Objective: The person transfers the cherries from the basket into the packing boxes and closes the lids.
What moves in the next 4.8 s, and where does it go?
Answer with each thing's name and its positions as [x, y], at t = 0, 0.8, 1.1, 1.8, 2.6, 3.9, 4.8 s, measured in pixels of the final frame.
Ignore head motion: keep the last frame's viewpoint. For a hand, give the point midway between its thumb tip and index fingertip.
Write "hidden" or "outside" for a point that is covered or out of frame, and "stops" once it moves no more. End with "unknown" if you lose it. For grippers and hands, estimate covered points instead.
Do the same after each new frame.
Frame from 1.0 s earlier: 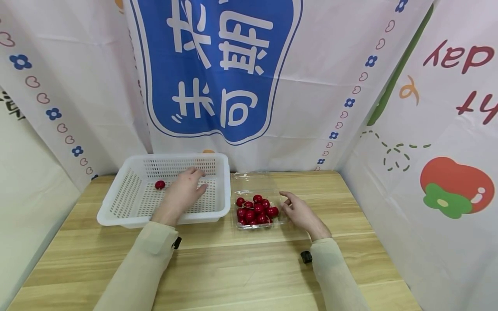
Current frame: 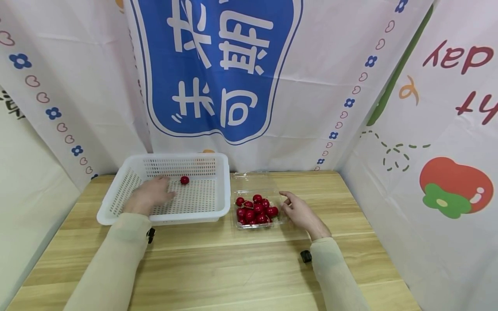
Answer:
red cherry: hidden [164, 193] [167, 192] [186, 184] [221, 184] [265, 216] hidden
left hand: [166, 187] [159, 197] [162, 196] [183, 187] [219, 185] [258, 214] [235, 192]

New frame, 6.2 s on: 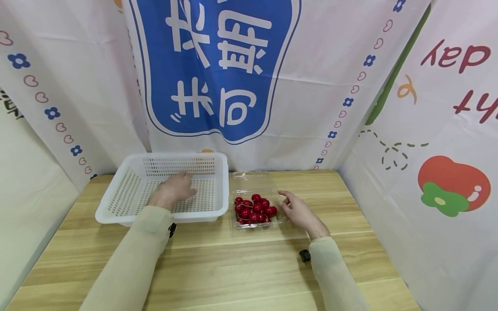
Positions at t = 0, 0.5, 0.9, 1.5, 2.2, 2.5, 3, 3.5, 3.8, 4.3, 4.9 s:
red cherry: hidden hidden hidden [195, 193] hidden hidden hidden hidden [268, 210] hidden hidden
left hand: [189, 183] [184, 192] [178, 201] [189, 196] [217, 188] [231, 193] [254, 204] [261, 213] [260, 211] [248, 226] [241, 227]
right hand: [272, 198] [272, 198] [272, 198] [272, 198] [272, 198] [272, 198] [272, 198] [272, 197] [273, 198] [280, 199] [279, 186]

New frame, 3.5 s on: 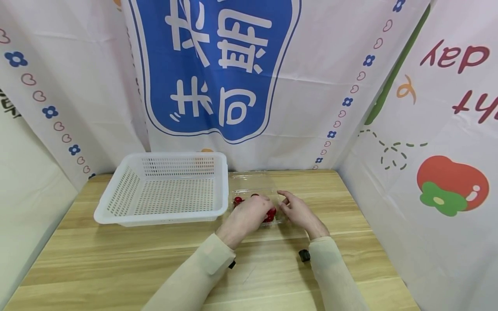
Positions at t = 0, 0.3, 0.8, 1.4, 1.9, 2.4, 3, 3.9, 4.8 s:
clear plastic clamshell box of cherries: [254, 204] [254, 204] [263, 205] [264, 204] [263, 203] [265, 202] [267, 205] [268, 208] [275, 195]
left hand: [261, 213] [260, 211] [248, 225] [240, 226] [240, 226] [242, 225] [242, 225] [248, 224] [254, 202]
right hand: [271, 197] [273, 198] [279, 198] [279, 186] [277, 180] [281, 172] [291, 179] [288, 207] [292, 198]

